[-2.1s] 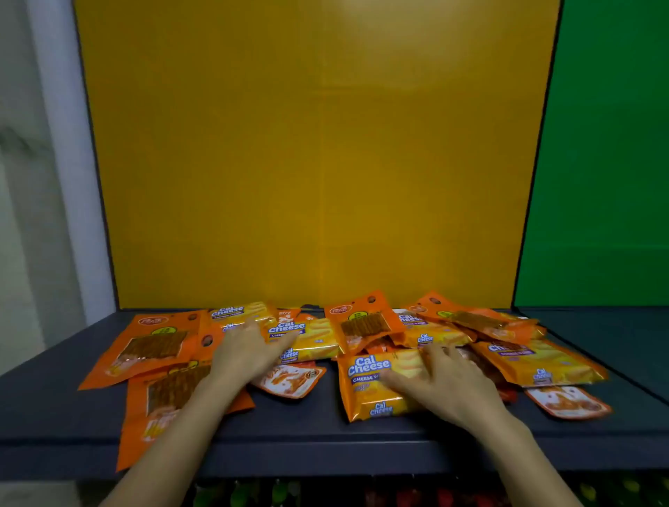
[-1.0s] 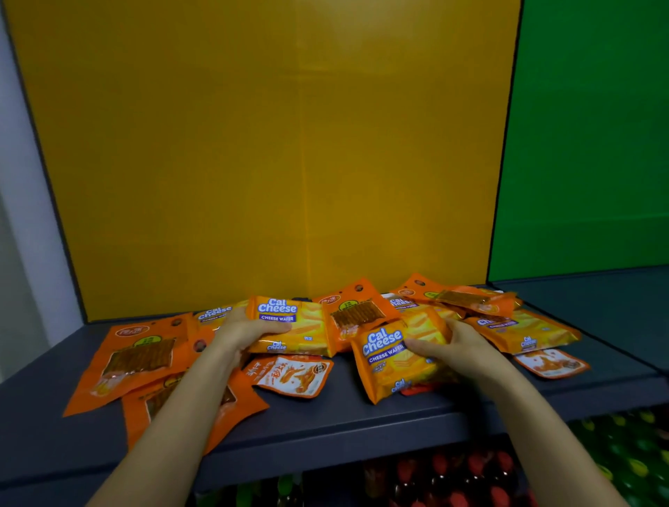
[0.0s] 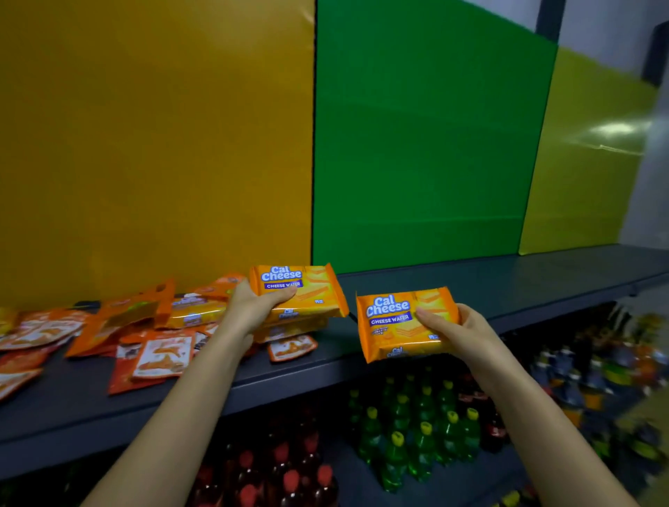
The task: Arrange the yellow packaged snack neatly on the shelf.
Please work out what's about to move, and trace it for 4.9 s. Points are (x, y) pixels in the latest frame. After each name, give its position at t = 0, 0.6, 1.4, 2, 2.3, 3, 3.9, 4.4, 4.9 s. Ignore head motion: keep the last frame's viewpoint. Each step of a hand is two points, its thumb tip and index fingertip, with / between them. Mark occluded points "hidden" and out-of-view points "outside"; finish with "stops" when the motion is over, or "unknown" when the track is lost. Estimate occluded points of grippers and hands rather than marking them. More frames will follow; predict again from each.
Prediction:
yellow Cal Cheese wafer pack: (298, 292) (367, 274) (362, 276) stops
yellow Cal Cheese wafer pack: (408, 323) (431, 296) (381, 298) (379, 294) (387, 292) stops
yellow Cal Cheese wafer pack: (193, 312) (193, 312) (193, 312) (193, 312) (193, 312) (193, 312) (205, 307) (149, 284) (273, 255)
yellow Cal Cheese wafer pack: (290, 327) (290, 327) (290, 327) (290, 327) (290, 327) (290, 327) (277, 318) (300, 312) (382, 286)
left hand: (299, 287)/(284, 283) (369, 270)/(351, 270) (358, 270)/(338, 276) (356, 254)/(348, 252) (315, 247)/(316, 251) (181, 308)/(169, 319) (209, 298)/(155, 291) (142, 271)/(103, 269) (269, 244)/(251, 234)
right hand: (415, 309)/(424, 306) (436, 284)/(440, 283) (392, 288)/(395, 281) (398, 276)/(394, 264) (375, 277)/(367, 273) (283, 310)/(296, 302) (277, 311)/(299, 294) (305, 300)/(313, 292) (387, 279)/(395, 271)

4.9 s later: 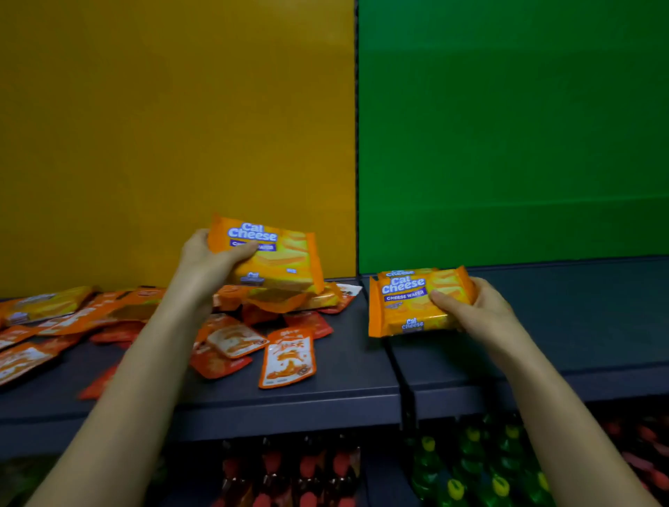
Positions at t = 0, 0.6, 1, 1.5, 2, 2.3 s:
yellow Cal Cheese wafer pack: (267, 256) (456, 344) (462, 346) (455, 349) stops
yellow Cal Cheese wafer pack: (420, 301) (571, 303) (559, 293) (529, 283) (504, 274) (501, 274)
left hand: (260, 242)/(242, 229) (452, 331)/(425, 321) (455, 327)/(410, 320) (449, 293)/(424, 284) (451, 269)/(432, 263) (439, 277)/(422, 274)
right hand: (427, 292)/(447, 280) (583, 294)/(591, 284) (570, 283)/(579, 275) (539, 274)/(550, 269) (516, 264)/(529, 268) (510, 252)/(516, 247)

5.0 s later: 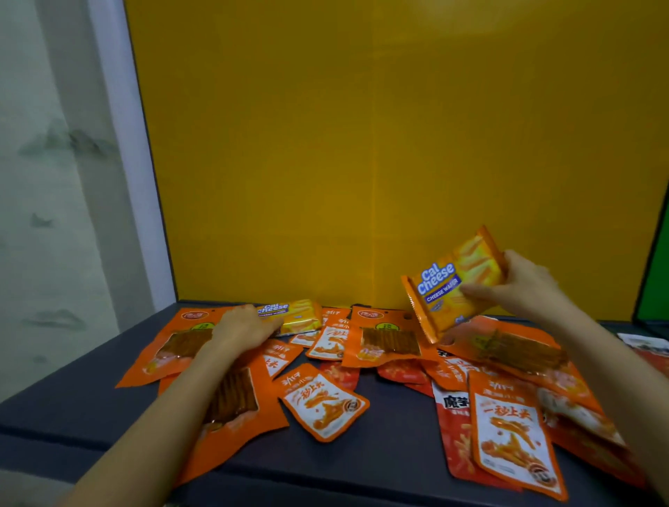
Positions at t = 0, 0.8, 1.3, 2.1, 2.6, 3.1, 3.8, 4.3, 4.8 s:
yellow Cal Cheese wafer pack: (457, 283) (451, 297) (591, 290) hidden hidden outside outside outside outside
yellow Cal Cheese wafer pack: (287, 317) (292, 309) (355, 254) outside outside outside outside outside outside
left hand: (282, 315)/(250, 317) (296, 311)/(242, 286) (358, 252)/(345, 243) outside outside outside outside outside outside
right hand: (460, 285)/(485, 273) (454, 298)/(478, 288) (597, 294)/(599, 289) unknown

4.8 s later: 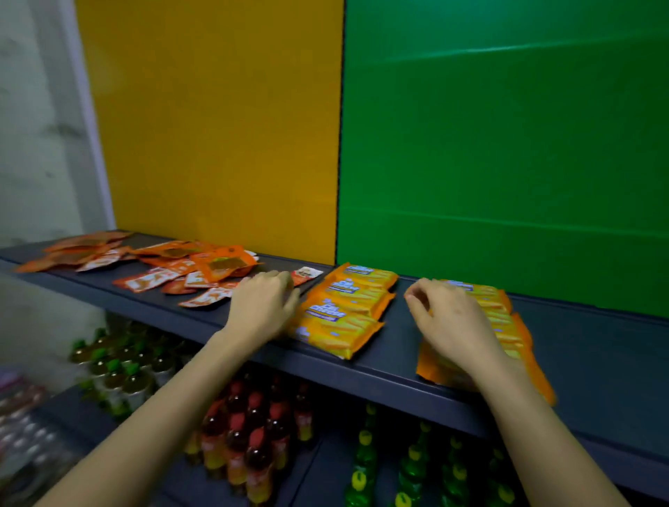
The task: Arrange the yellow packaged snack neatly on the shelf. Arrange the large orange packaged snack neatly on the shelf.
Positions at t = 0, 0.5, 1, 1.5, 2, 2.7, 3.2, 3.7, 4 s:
large orange snack stick pouch: (172, 250) (172, 250) (172, 250) (172, 250) (180, 249) (165, 211) (198, 234) (307, 286) (407, 317)
large orange snack stick pouch: (225, 262) (225, 262) (225, 262) (223, 262) (239, 264) (239, 237) (250, 268) (408, 394) outside
left hand: (298, 285)/(288, 285) (129, 297)/(123, 298) (88, 274)/(88, 275) (131, 233)/(127, 240) (178, 252)/(169, 245) (160, 211)/(166, 207) (194, 232)/(196, 227) (299, 281)/(295, 277) (388, 315)/(384, 312)
right hand: (407, 290)/(407, 294) (238, 281)/(240, 285) (196, 263)/(202, 265) (209, 265)/(246, 256) (227, 265)/(264, 253) (233, 234)/(252, 232) (247, 266)/(263, 265) (409, 391)/(432, 396) outside

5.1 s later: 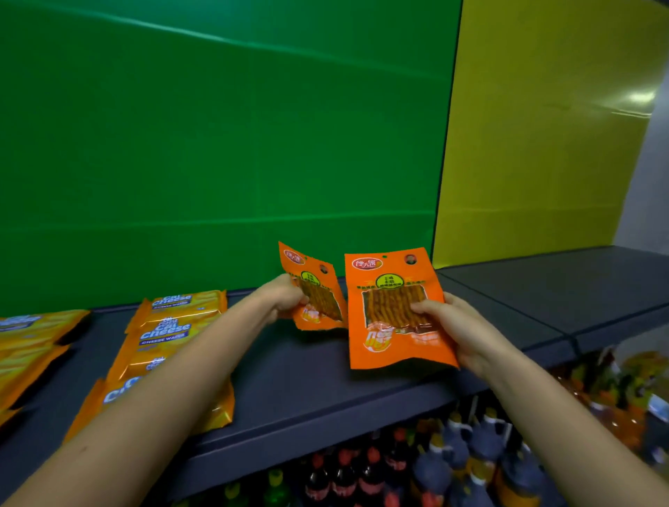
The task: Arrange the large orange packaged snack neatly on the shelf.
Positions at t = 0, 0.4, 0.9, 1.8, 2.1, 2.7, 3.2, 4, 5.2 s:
large orange snack stick pouch: (314, 290) (293, 303) (305, 293) stops
large orange snack stick pouch: (397, 308) (358, 323) (337, 340) stops
left hand: (305, 299)/(314, 295) (307, 309)/(312, 307) (285, 307)/(269, 298) outside unknown
right hand: (406, 305)/(404, 296) (368, 318)/(364, 309) (351, 332)/(366, 325) (31, 402)/(20, 375) outside unknown

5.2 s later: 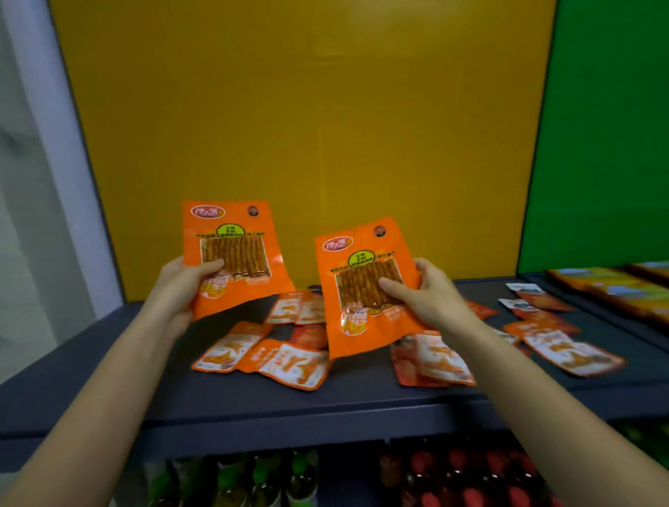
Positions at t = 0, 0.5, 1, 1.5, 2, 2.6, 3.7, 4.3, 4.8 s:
large orange snack stick pouch: (235, 256) (553, 289) outside outside outside outside outside outside hidden
large orange snack stick pouch: (368, 286) outside outside outside outside outside outside outside hidden
left hand: (227, 262)/(223, 250) (574, 296)/(573, 280) outside outside outside outside outside outside outside
right hand: (376, 280)/(389, 265) outside outside outside outside outside outside outside outside

